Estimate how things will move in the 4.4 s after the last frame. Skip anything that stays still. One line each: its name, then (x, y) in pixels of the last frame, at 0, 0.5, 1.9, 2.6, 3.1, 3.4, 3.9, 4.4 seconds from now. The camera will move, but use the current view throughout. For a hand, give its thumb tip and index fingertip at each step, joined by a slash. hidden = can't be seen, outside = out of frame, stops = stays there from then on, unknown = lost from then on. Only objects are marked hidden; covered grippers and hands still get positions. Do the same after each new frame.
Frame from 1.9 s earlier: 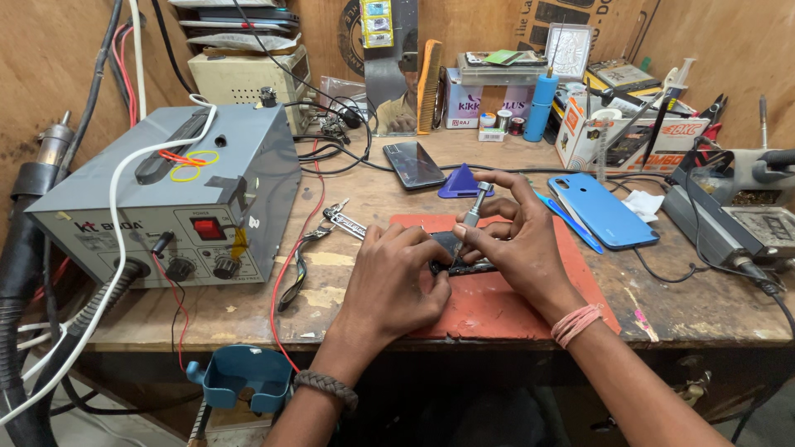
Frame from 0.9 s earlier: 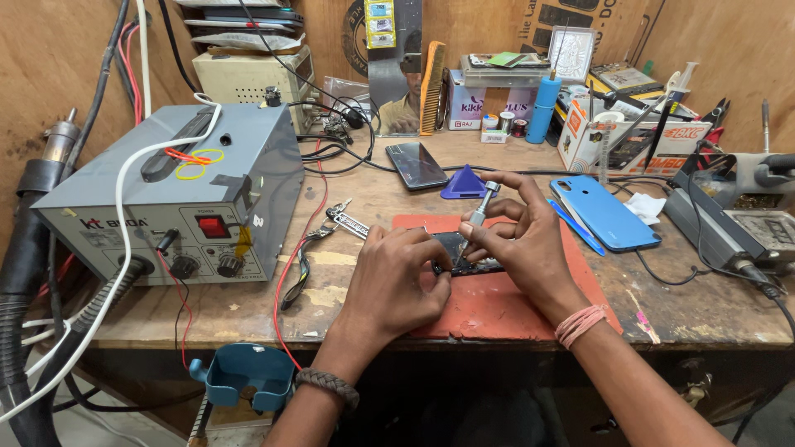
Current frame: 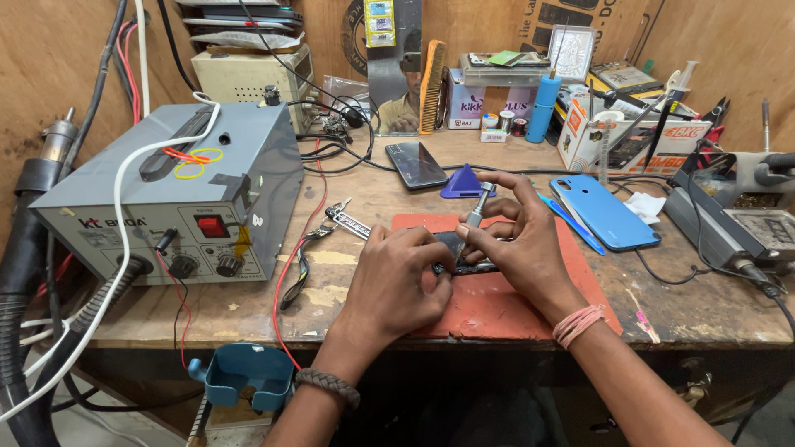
left hand: (444, 277)/(446, 273) (444, 275)/(438, 270) (445, 276)/(441, 272) (444, 274)/(438, 271) (445, 275)/(439, 270) (444, 274)/(440, 269) (444, 272)/(435, 257) (447, 274)/(438, 256)
right hand: (460, 230)/(479, 177) (465, 226)/(485, 175) (465, 224)/(485, 172) (462, 228)/(482, 177) (461, 231)/(480, 175) (453, 234)/(473, 173) (460, 240)/(464, 182) (463, 240)/(461, 179)

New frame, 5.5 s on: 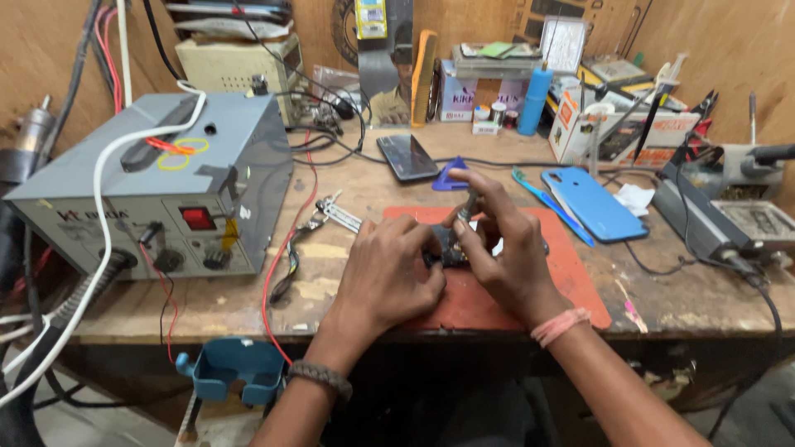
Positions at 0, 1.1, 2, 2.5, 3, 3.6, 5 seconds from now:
left hand: (437, 265)/(431, 251) (451, 269)/(423, 203) (437, 268)/(426, 217) (443, 271)/(431, 231) (444, 270)/(432, 231) (442, 273)/(441, 222) (442, 272)/(428, 233)

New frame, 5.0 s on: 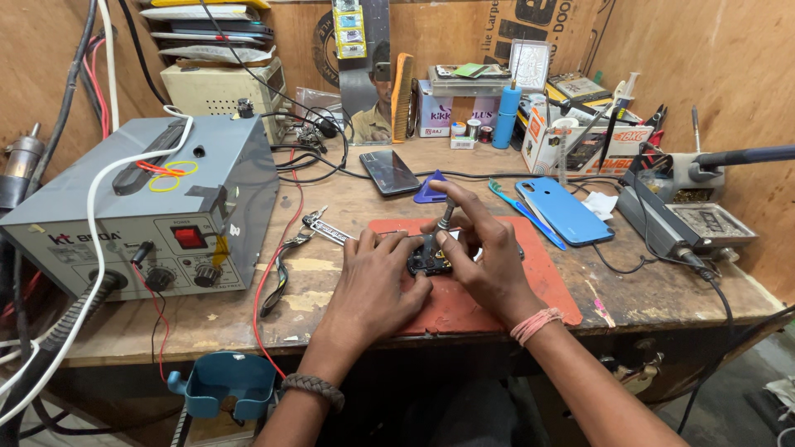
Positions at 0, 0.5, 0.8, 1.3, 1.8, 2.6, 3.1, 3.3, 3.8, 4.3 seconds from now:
right hand: (439, 237)/(435, 183) (443, 234)/(434, 186) (430, 229)/(438, 187) (429, 230)/(436, 183) (436, 232)/(432, 183) (441, 238)/(441, 171) (425, 241)/(427, 182) (418, 248)/(423, 189) (427, 240)/(427, 188) (427, 237)/(427, 189)

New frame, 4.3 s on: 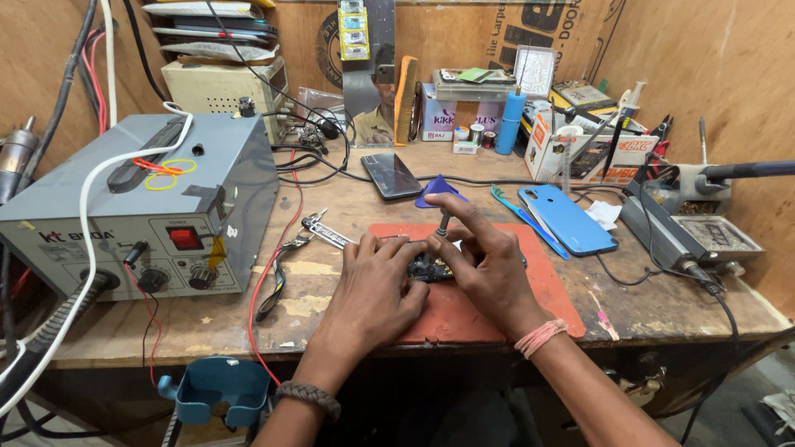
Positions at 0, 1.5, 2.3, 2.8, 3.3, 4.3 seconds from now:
silver precision screwdriver: (441, 231) (471, 209) (454, 207) (437, 211) (437, 210) (522, 202)
left hand: (421, 285)/(414, 245) (402, 258)/(396, 237) (387, 266)/(384, 239) (388, 269)/(380, 240) (388, 268)/(381, 241) (438, 295)/(408, 232)
right hand: (431, 244)/(432, 195) (464, 212)/(488, 178) (454, 204)/(476, 189) (437, 210)/(457, 194) (435, 211)/(456, 194) (528, 202)/(551, 175)

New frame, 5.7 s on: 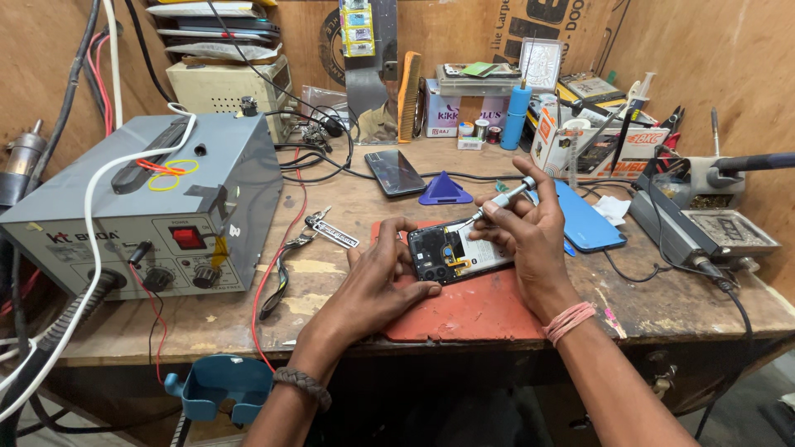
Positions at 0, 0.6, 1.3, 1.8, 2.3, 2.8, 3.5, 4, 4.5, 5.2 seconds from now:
silver precision screwdriver: (499, 202) (489, 215) (482, 221) (478, 224) (478, 223) (480, 224) (477, 224) (479, 223) (456, 222) (453, 218)
left hand: (436, 295)/(414, 233) (448, 293)/(409, 247) (446, 294)/(437, 263) stops
right hand: (488, 205)/(515, 159) (481, 215)/(503, 181) (479, 221)/(495, 185) (470, 228)/(486, 189) (471, 229)/(487, 188) (474, 227)/(490, 190) (473, 229)/(488, 188) (472, 225)/(488, 185) (451, 236)/(461, 159) (441, 233)/(444, 173)

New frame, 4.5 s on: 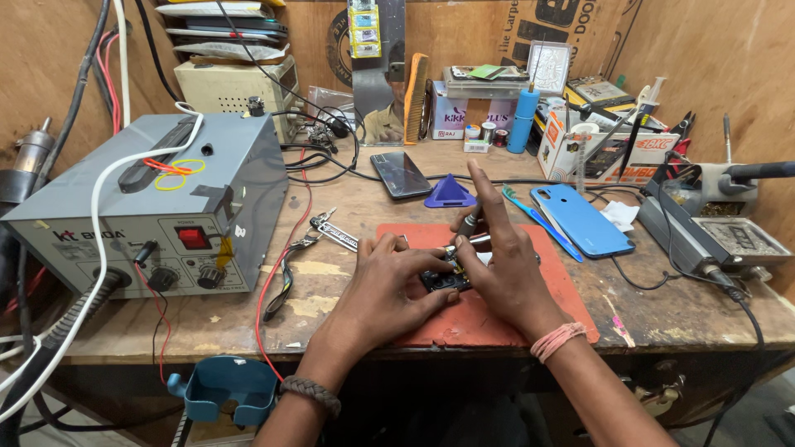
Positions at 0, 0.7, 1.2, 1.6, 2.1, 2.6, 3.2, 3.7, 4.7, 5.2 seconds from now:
left hand: (452, 301)/(445, 272) (453, 301)/(447, 271) (459, 302)/(419, 246) (407, 259)/(388, 269) (397, 256)/(382, 276) (455, 289)/(417, 245) (457, 299)/(418, 246) (459, 300)/(426, 245) (455, 302)/(425, 248) (458, 302)/(416, 219)
right hand: (462, 241)/(473, 164) (452, 237)/(456, 178) (450, 235)/(459, 182) (456, 233)/(464, 181) (454, 232)/(465, 179) (449, 236)/(462, 180) (459, 233)/(458, 174) (437, 230)/(441, 181) (463, 218)/(463, 175) (449, 225)/(453, 181)

